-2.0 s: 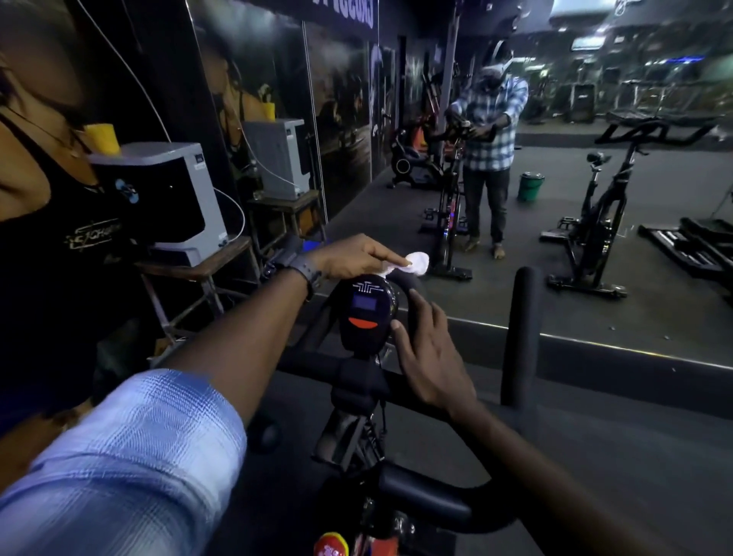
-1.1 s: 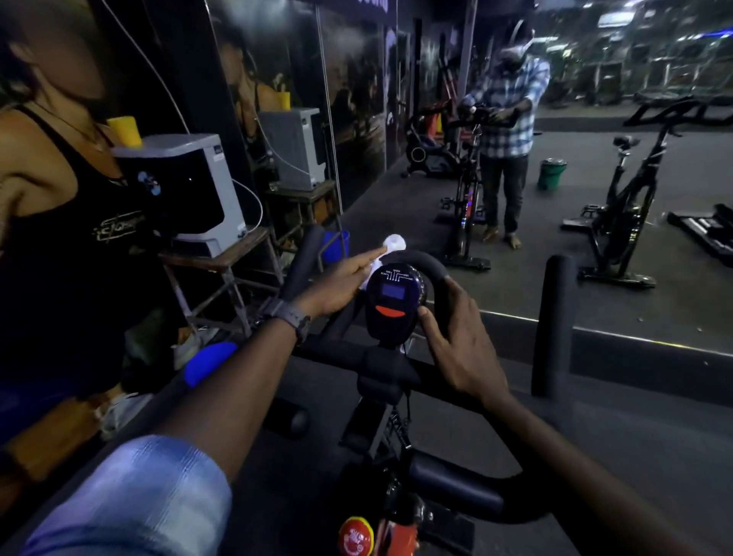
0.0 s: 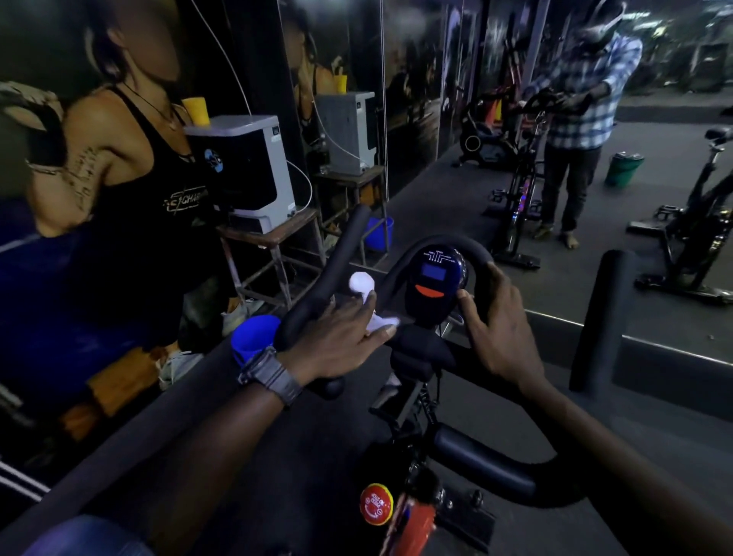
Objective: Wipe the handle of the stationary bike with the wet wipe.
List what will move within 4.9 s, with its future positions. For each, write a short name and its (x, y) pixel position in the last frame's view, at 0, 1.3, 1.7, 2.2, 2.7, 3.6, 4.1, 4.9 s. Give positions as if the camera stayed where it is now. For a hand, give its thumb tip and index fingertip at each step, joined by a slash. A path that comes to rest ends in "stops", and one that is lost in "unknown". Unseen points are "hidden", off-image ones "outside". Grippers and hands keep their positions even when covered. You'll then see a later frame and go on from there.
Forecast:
white wet wipe: (369, 300) (408, 257) (448, 233) (453, 235) (442, 297) (464, 247) (448, 247) (448, 260)
left hand: (390, 326)/(371, 294) (409, 262)/(408, 270) (444, 231)/(452, 239) (446, 234)/(462, 243) (442, 325)/(457, 305) (470, 247)/(459, 261) (458, 244)/(463, 254) (438, 279)/(450, 248)
right hand: (464, 290)/(488, 261) (440, 301)/(473, 266) (449, 293)/(491, 252) (462, 285)/(498, 254) (476, 285)/(498, 265) (481, 283)/(495, 270) (487, 281)/(495, 270) (478, 286)/(492, 273)

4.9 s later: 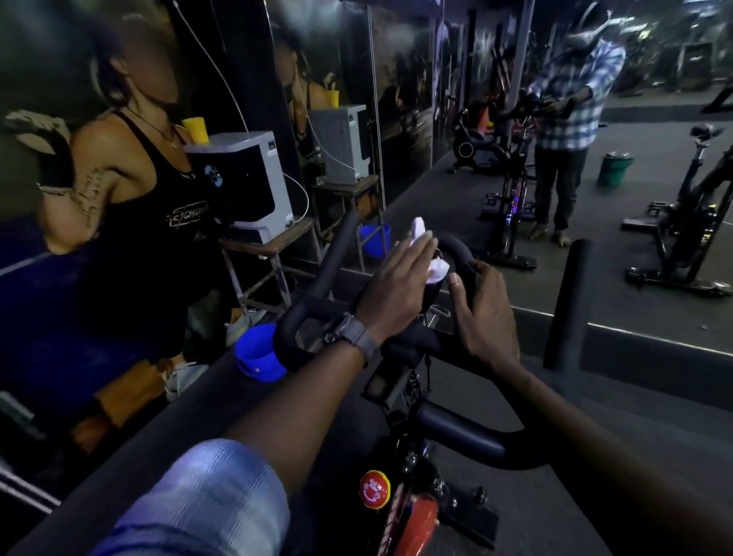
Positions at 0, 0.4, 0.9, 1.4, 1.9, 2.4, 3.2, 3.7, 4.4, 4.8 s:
white wet wipe: (428, 254) (367, 307) (342, 299) (302, 289) (317, 293) (298, 306) (288, 316) (331, 358) (278, 344) (302, 322)
left hand: (420, 271)/(430, 244) (351, 326)/(364, 288) (321, 317)/(321, 290) (293, 300)/(298, 301) (314, 300)/(320, 294) (304, 313)/(302, 316) (289, 314)/(301, 311) (321, 355)/(333, 344) (278, 343)/(276, 335) (305, 322)/(296, 314)
right hand: (455, 275)/(469, 265) (451, 277)/(467, 266) (369, 356)/(355, 324) (342, 331)/(345, 311) (343, 332)/(344, 308) (342, 331)/(343, 307) (343, 330)/(345, 308) (345, 338)/(346, 311) (341, 334)/(341, 306) (343, 333)/(341, 302)

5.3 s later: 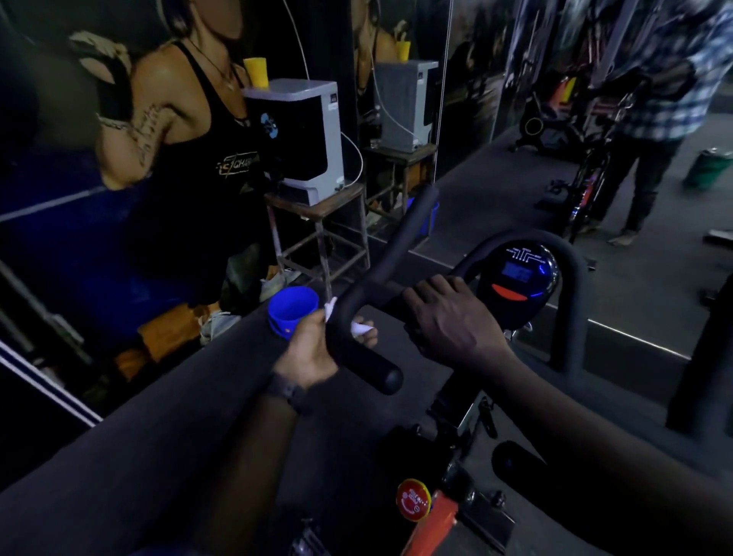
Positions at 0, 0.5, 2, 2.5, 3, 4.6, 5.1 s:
white wet wipe: (353, 323) (396, 259) (451, 199) (447, 187) (407, 213) (432, 300) (478, 402)
left hand: (336, 306)/(364, 317) (395, 264)/(392, 243) (445, 199)/(443, 203) (448, 189)/(435, 200) (421, 212)/(422, 231) (442, 314)/(427, 288) (472, 418)/(454, 362)
right hand: (412, 330)/(415, 303) (411, 327)/(417, 305) (413, 254)/(421, 253) (412, 252)/(420, 253) (411, 250)/(419, 248) (441, 273)/(457, 263) (497, 333)/(483, 300)

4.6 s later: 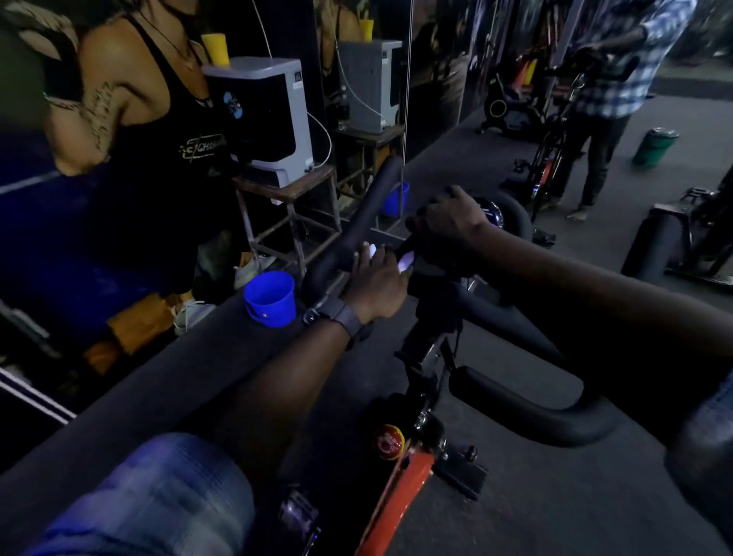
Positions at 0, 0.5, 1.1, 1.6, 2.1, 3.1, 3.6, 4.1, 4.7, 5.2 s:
white wet wipe: (396, 259) (437, 341) (207, 501) outside outside outside outside outside outside outside
left hand: (405, 271)/(391, 250) (432, 354)/(416, 310) (218, 511)/(192, 480) outside outside outside unknown
right hand: (401, 231)/(417, 224) (449, 276)/(439, 253) (224, 461)/(215, 429) outside outside outside unknown

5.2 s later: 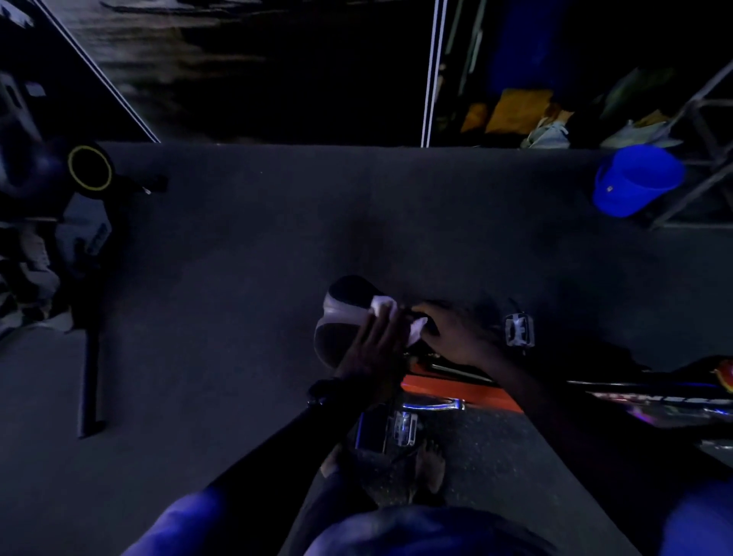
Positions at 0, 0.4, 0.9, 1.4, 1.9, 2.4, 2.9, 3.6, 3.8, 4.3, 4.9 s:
white wet wipe: (396, 316) (390, 315) (436, 322) (414, 320) (421, 330) (438, 344) (393, 363) (329, 370) (309, 321) (337, 275) (388, 283)
left hand: (404, 352)/(399, 317) (404, 356)/(394, 311) (427, 354)/(439, 322) (430, 366)/(421, 327) (455, 358)/(425, 331) (458, 329)/(427, 346) (397, 332)/(405, 327) (338, 355)/(323, 351) (312, 319)/(311, 320) (342, 272)/(335, 288) (407, 306)/(402, 306)
right hand: (423, 327)/(415, 312) (458, 320)/(448, 321) (485, 317)/(476, 311) (464, 329)/(464, 337) (434, 308)/(431, 328) (410, 304)/(415, 326) (408, 335)/(381, 337) (401, 341)/(372, 333) (402, 341)/(371, 332) (407, 337)/(381, 320) (427, 299)/(422, 299)

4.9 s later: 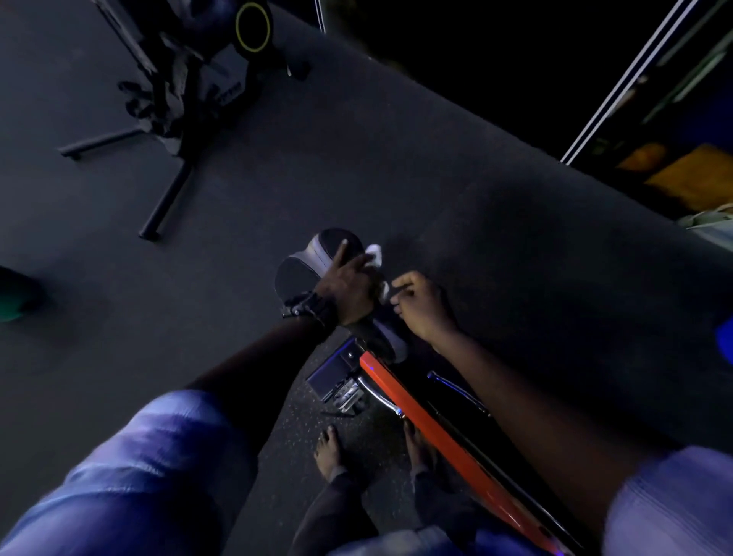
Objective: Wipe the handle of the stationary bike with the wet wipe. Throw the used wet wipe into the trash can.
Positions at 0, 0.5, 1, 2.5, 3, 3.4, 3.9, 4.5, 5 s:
white wet wipe: (374, 259) (409, 344) (353, 319) (320, 262) (238, 240) outside hidden outside outside
left hand: (375, 290)/(377, 289) (418, 375)/(415, 369) (352, 367)/(372, 346) (342, 293)/(333, 272) (249, 244)/(244, 257) outside unknown
right hand: (396, 295)/(390, 292) (374, 300)/(363, 297) (383, 299)/(375, 304) (346, 276)/(343, 268) (287, 238)/(278, 222) outside outside outside outside

